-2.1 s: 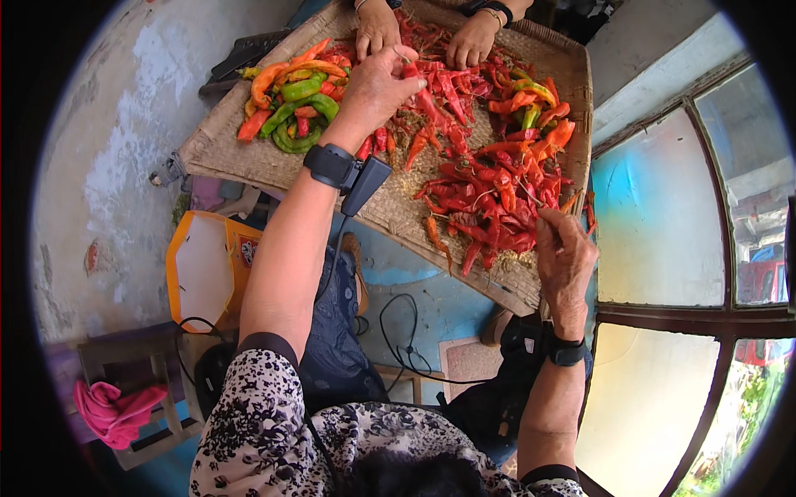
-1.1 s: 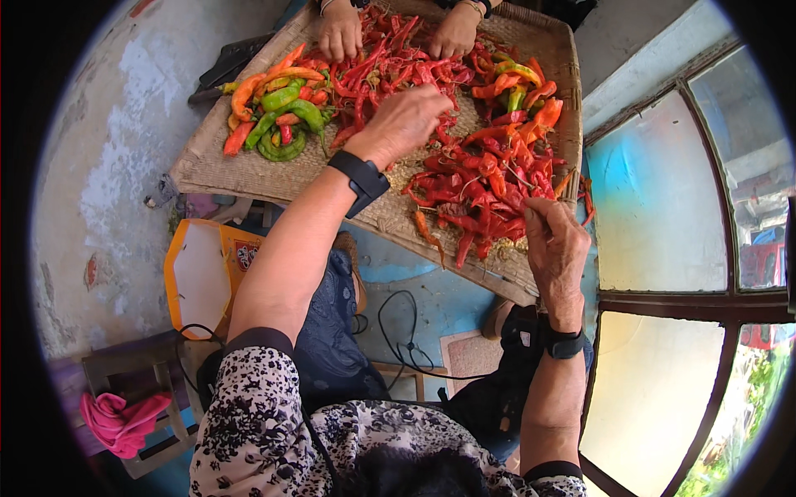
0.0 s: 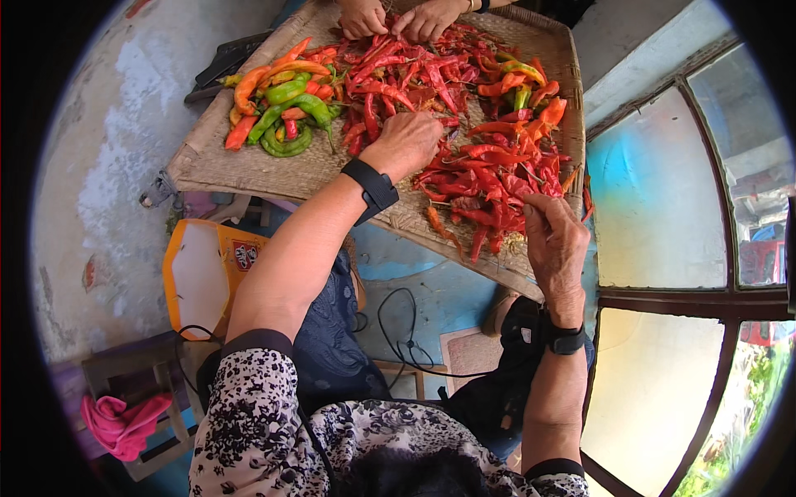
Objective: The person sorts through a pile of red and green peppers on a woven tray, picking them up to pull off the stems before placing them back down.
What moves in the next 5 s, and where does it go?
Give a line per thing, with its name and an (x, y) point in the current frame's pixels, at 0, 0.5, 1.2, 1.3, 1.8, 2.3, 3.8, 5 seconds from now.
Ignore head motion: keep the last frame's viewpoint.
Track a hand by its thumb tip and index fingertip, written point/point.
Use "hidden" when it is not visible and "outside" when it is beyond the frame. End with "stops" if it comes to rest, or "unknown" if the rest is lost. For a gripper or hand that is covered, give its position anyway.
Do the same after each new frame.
small orange pepper: (439, 225) (439, 225) (439, 225) (439, 225) (439, 225) (439, 225) (439, 225) (462, 227)
left hand: (428, 135)/(421, 132) (411, 79)/(402, 69) (500, 142)/(521, 132) (498, 147)/(518, 141) (479, 142)/(502, 119) (487, 149)/(488, 135) (472, 150)/(463, 141) (428, 205)/(433, 201)

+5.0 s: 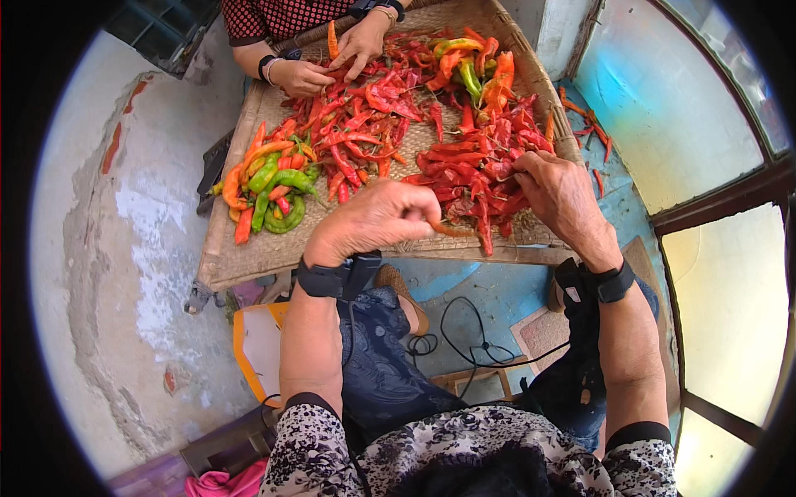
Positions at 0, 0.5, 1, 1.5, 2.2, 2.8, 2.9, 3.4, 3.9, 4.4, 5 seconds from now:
small orange pepper: (453, 230) (457, 104) (457, 104) (457, 104) (457, 104) hidden hidden hidden hidden hidden hidden
long orange-red pepper: hidden hidden hidden (470, 109) (470, 109) (453, 104) (446, 98) hidden hidden hidden hidden
left hand: (419, 221)/(421, 216) (437, 174)/(438, 162) (434, 167)/(428, 160) (426, 144)/(426, 120) (351, 104)/(339, 100) (436, 120)/(426, 115) (419, 112)/(409, 108) (437, 130)/(457, 93) (391, 92)/(377, 79) (441, 133)/(459, 114) (425, 136)/(423, 129)
right hand: (520, 175)/(522, 166) (515, 175)/(514, 166) (516, 175)/(516, 166) (515, 174)/(514, 165) (513, 176)/(517, 169) (518, 184)/(516, 171) (518, 183)/(516, 170) (516, 188)/(521, 180) (520, 189)/(524, 183) (516, 195)/(512, 178) (519, 187)/(522, 183)

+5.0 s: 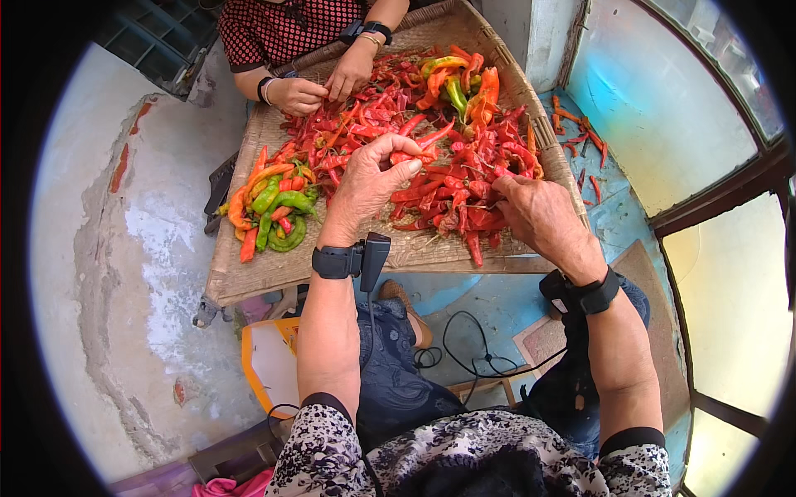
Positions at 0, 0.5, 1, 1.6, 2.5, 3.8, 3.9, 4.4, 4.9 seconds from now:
red chili pepper: (409, 158) (338, 115) (338, 115) hidden hidden hidden hidden hidden hidden
left hand: (417, 156)/(415, 150) (349, 121)/(335, 95) (439, 164)/(439, 155) (363, 122)/(361, 115) (407, 187)/(398, 180) (357, 150)/(348, 143) (384, 146)/(378, 132) (397, 166)/(388, 158) (359, 139)/(350, 128)

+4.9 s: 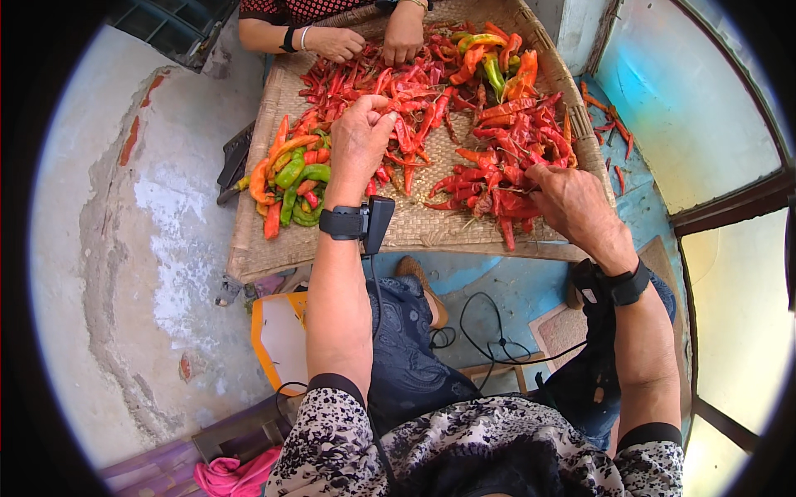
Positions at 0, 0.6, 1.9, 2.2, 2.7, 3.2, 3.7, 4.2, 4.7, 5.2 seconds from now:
wrinkled red pepper: hidden (461, 173) (440, 171) hidden hidden hidden hidden hidden hidden hidden
wrinkled red pepper: hidden hidden hidden hidden (460, 164) (458, 139) (462, 140) hidden hidden hidden
left hand: (388, 112)/(378, 100) (440, 181)/(441, 166) (410, 177)/(404, 171) (381, 133)/(372, 128) (444, 169)/(439, 156) (455, 146)/(456, 146) (456, 142)/(459, 141) (471, 168)/(457, 155) (452, 142)/(451, 125) (392, 108)/(379, 90)

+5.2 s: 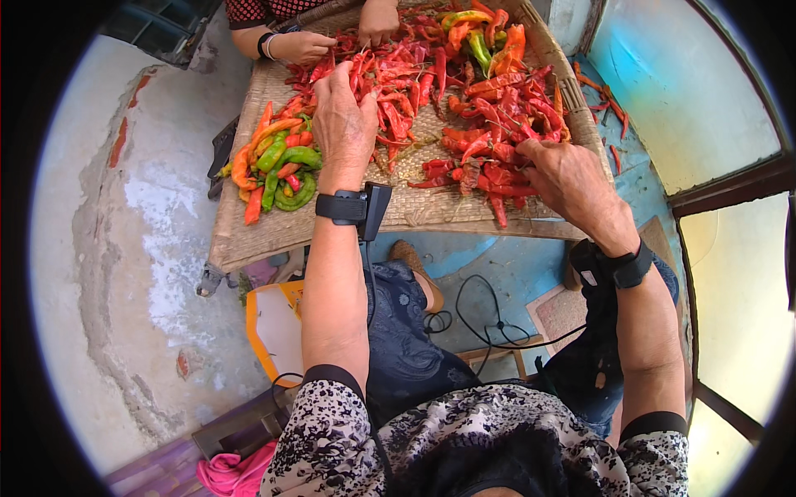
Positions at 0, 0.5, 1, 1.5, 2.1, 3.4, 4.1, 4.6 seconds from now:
plump red pepper: hidden hidden hidden hidden hidden (477, 170) (480, 129) hidden
left hand: (378, 86)/(364, 68) (418, 135)/(425, 121) (412, 119)/(402, 118) (425, 113)/(418, 115) (451, 164)/(449, 150) (438, 147)/(444, 136) (464, 132)/(463, 118) (437, 160)/(429, 151)
right hand: (533, 169)/(523, 148) (536, 167)/(526, 148) (530, 158)/(533, 152) (525, 152)/(531, 147) (523, 150)/(526, 145) (506, 185)/(504, 165) (505, 123)/(501, 118) (523, 115)/(520, 114)

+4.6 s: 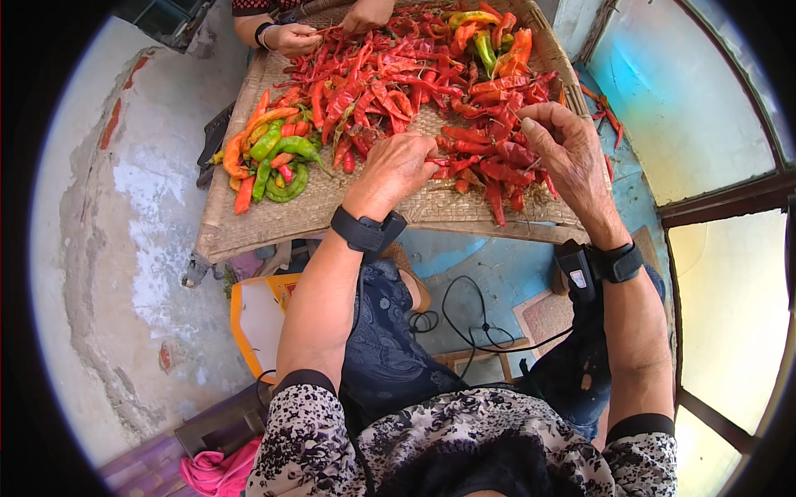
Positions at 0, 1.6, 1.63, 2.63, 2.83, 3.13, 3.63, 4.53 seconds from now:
broad dark red pepper: hidden (501, 172) (501, 172) (511, 117) (505, 127) (369, 53) hidden hidden
left hand: (433, 158)/(426, 149) (457, 150)/(459, 136) (455, 150)/(457, 136) (478, 127)/(473, 115) (504, 147)/(491, 140) (393, 64)/(394, 67) (443, 125)/(436, 114) (410, 91)/(408, 79)
right hand: (525, 119)/(522, 118) (509, 144)/(516, 132) (510, 148)/(516, 134) (523, 117)/(521, 120) (518, 124)/(512, 122) (522, 119)/(516, 121) (512, 134)/(510, 136) (513, 138)/(511, 136)

